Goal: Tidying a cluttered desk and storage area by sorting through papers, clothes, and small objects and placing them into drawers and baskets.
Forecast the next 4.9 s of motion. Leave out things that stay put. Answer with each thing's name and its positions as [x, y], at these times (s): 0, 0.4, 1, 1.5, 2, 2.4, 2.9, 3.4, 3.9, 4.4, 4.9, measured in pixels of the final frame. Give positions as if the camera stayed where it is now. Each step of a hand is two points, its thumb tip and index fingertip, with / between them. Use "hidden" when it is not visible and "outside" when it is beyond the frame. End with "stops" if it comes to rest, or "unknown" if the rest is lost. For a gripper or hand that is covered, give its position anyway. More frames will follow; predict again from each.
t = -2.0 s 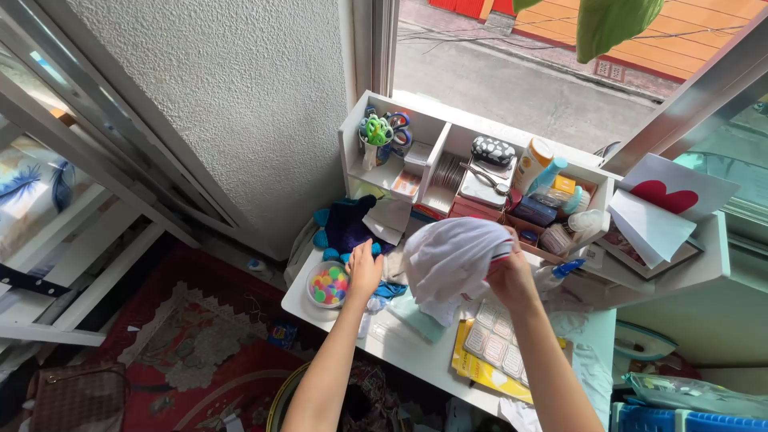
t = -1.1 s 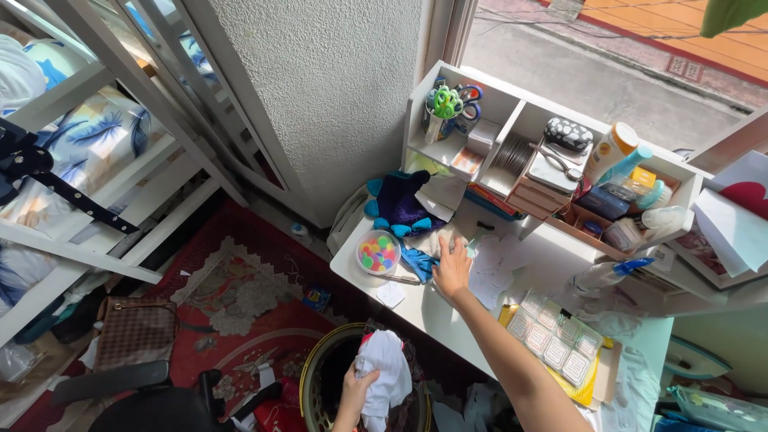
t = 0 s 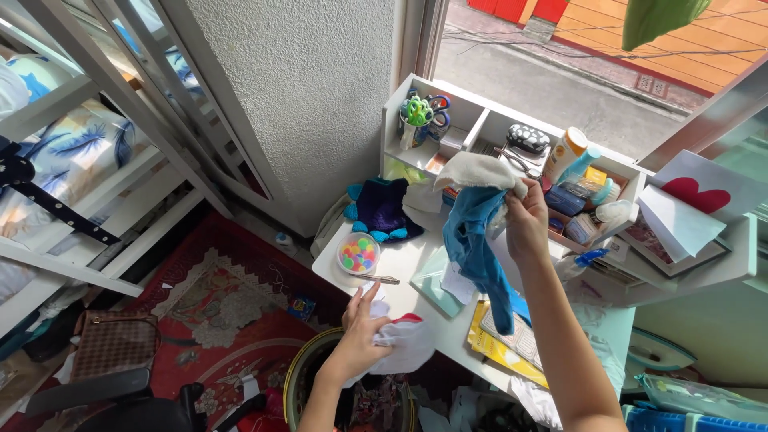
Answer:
white garment with red trim: [400, 344] [433, 346] [281, 420] outside outside outside outside outside hidden hidden hidden
blue and cream cloth: [476, 228] [393, 293] [277, 332] [200, 390] [287, 380] [324, 371] [327, 381] stops
clear plastic wrapper: hidden hidden hidden hidden outside outside outside outside [455, 276] [460, 270] [460, 270]
left hand: [395, 346]/[398, 339] [427, 329]/[425, 307] [275, 391]/[273, 359] outside outside/[281, 424] [321, 424]/[322, 408] outside/[314, 429] outside [399, 310]/[396, 305] [389, 290]/[385, 289] [410, 247]/[405, 239]
right hand: [509, 192]/[513, 183] [414, 280]/[407, 281] [401, 343]/[394, 340] outside outside outside outside outside/[445, 431] [466, 276]/[462, 271] [446, 224]/[438, 209] [434, 222]/[439, 213]

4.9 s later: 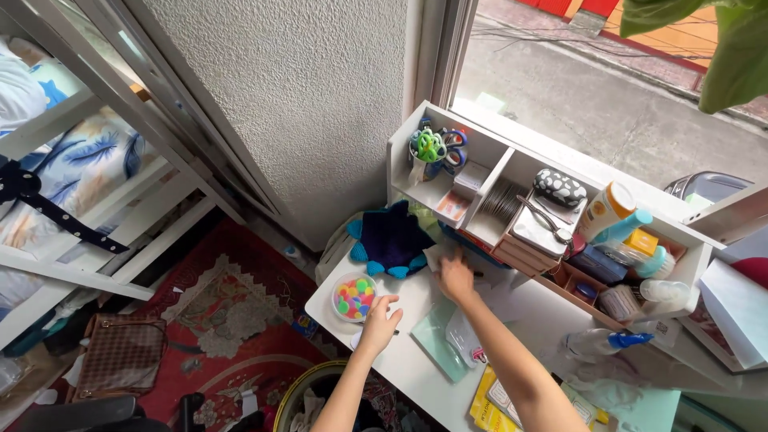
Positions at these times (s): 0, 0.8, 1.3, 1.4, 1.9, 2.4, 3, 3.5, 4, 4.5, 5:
white paper scrap: [437, 256] [470, 281] [424, 259] [425, 258] [427, 254] [429, 251] hidden hidden hidden hidden hidden
green plastic packet: [424, 217] [421, 212] [416, 235] [407, 239] [413, 249] [408, 244] [410, 212] [422, 214] stops
navy and turquoise knitted hat: [391, 240] [391, 240] [391, 240] [391, 240] [391, 240] [391, 240] [386, 238] [406, 235] [426, 280] outside outside
left hand: [401, 311]/[397, 300] [422, 228]/[428, 214] [418, 253]/[434, 242] [426, 255]/[442, 245] [420, 256]/[388, 244] [412, 244]/[395, 237] [393, 281]/[392, 254] [386, 233]/[394, 229] [365, 356]/[309, 289] outside unknown
right hand: [435, 276]/[442, 264] [473, 299]/[480, 288] [430, 261]/[425, 244] [418, 269]/[410, 253] [417, 263]/[423, 253] [429, 258]/[423, 246] [411, 211]/[415, 201] [417, 263]/[426, 221] [430, 336]/[442, 324] outside outside

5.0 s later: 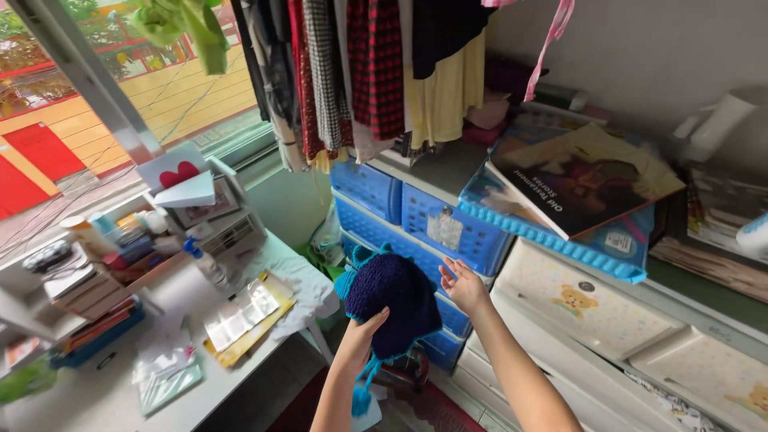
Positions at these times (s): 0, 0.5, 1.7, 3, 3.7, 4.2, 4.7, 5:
navy and turquoise knitted hat: [390, 300] [352, 260] [419, 47] [427, 230] [433, 212] hidden hidden hidden
blue plastic drawer with sticker: [451, 232] [437, 253] [381, 285] [381, 285] [421, 239] [443, 214] [480, 228] [480, 228]
left hand: [387, 309]/[380, 291] [355, 263]/[347, 253] [430, 131]/[410, 69] [416, 260]/[422, 236] [427, 246]/[399, 200] [424, 228]/[408, 199] [283, 379]/[253, 376] [236, 376]/[219, 379]
right hand: [455, 266]/[458, 260] [428, 275]/[431, 271] [466, 26]/[477, 16] [410, 223]/[428, 212] [431, 252]/[416, 232] [433, 252]/[438, 220] [314, 334]/[312, 312] [273, 327]/[275, 316]

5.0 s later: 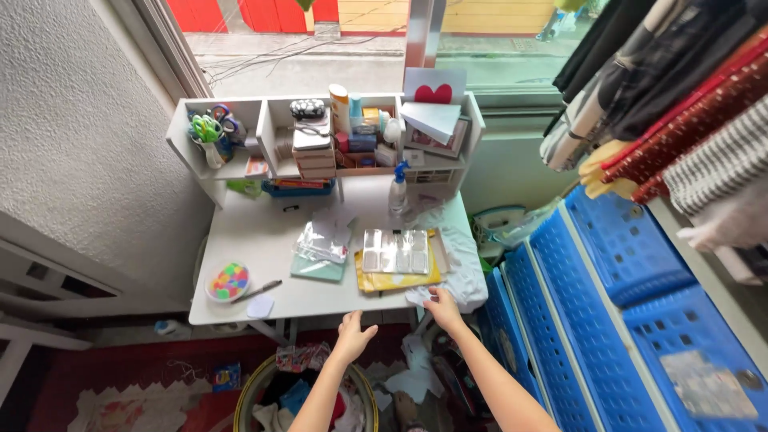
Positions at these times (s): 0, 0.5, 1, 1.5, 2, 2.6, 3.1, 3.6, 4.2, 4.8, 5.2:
laminated card sheets: [395, 251] [391, 249] [409, 240] [454, 262] [461, 237] [442, 246] [441, 248] [443, 248] [425, 232] stops
yellow laminating film box: [396, 266] [396, 266] [385, 262] [397, 252] [375, 215] [374, 198] [367, 203] [382, 204] [365, 203] [374, 196] [370, 193]
left hand: [375, 325]/[359, 310] [391, 257]/[384, 269] [397, 273]/[385, 274] [410, 253]/[395, 269] [367, 208]/[367, 219] [349, 178]/[358, 198] [337, 206]/[344, 207] [363, 199]/[362, 203] [372, 199]/[360, 213] [376, 193]/[374, 210] [369, 199]/[379, 205]
right hand: [424, 301]/[429, 289] [398, 244]/[396, 221] [418, 229]/[404, 210] [460, 256]/[462, 233] [473, 227]/[476, 201] [451, 236]/[447, 202] [450, 233]/[443, 203] [446, 224]/[442, 196] [434, 212]/[428, 207] [429, 211]/[430, 208] [426, 213]/[427, 211]

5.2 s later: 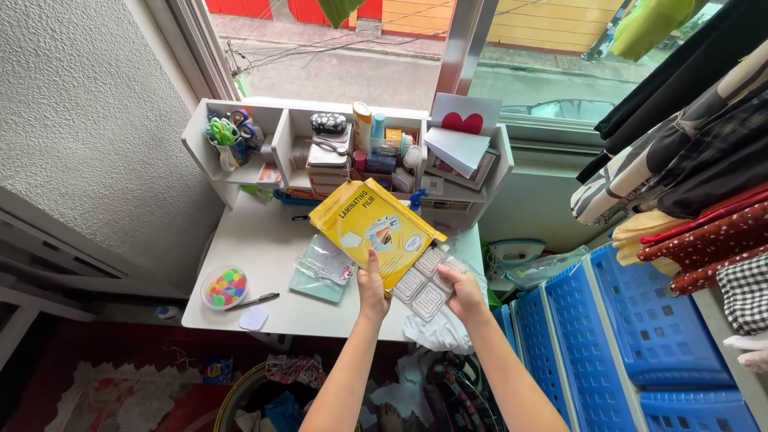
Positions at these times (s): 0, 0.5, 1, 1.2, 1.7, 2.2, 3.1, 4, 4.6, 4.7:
yellow laminating film box: [377, 232] [389, 243] [388, 258] [382, 260] [416, 269] [419, 270] [353, 276] [325, 283] [390, 375] outside
mint green notebook: [320, 275] [320, 275] [320, 275] [320, 275] [320, 275] [315, 262] [304, 271] [323, 278] hidden hidden
left hand: [372, 245]/[382, 250] [415, 266]/[403, 258] [368, 260]/[365, 258] [355, 269]/[366, 264] [335, 279]/[309, 282] [344, 253]/[335, 248] [295, 258]/[301, 261] [316, 287]/[309, 277] [356, 399]/[357, 350] outside/[417, 412]
right hand: [433, 264]/[434, 261] [447, 251]/[445, 254] [429, 249]/[438, 241] [441, 258]/[460, 266] [440, 277]/[443, 272] [443, 274]/[445, 268] [366, 245]/[369, 249] [341, 289]/[342, 271] [431, 418]/[437, 397] outside

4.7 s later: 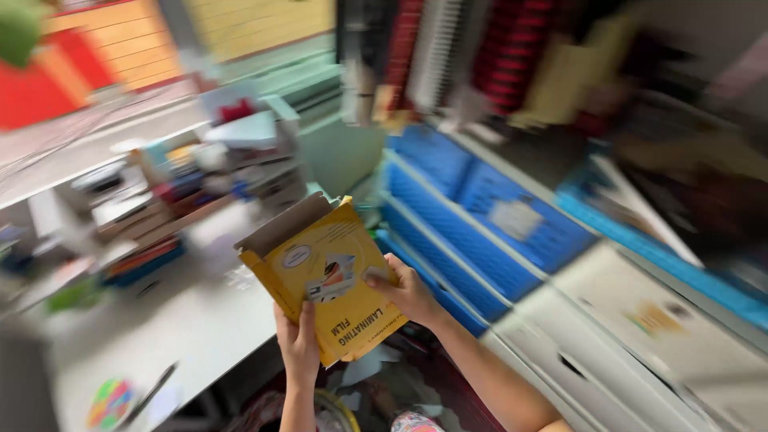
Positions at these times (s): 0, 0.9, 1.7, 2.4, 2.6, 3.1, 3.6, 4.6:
yellow laminating film box: [330, 282] outside [736, 168] [731, 169] [724, 175] hidden hidden hidden
small purple hair clip: hidden hidden hidden hidden hidden hidden [320, 227] [299, 195]
left hand: [307, 303]/[294, 280] outside [711, 150]/[665, 145] [637, 157]/[626, 163] [616, 160]/[590, 149] [373, 292]/[369, 283] [301, 290]/[296, 288] [266, 179]/[269, 180]
right hand: [366, 282]/[369, 277] outside outside outside outside [421, 237]/[416, 227] [319, 230]/[317, 227] [299, 198]/[298, 190]

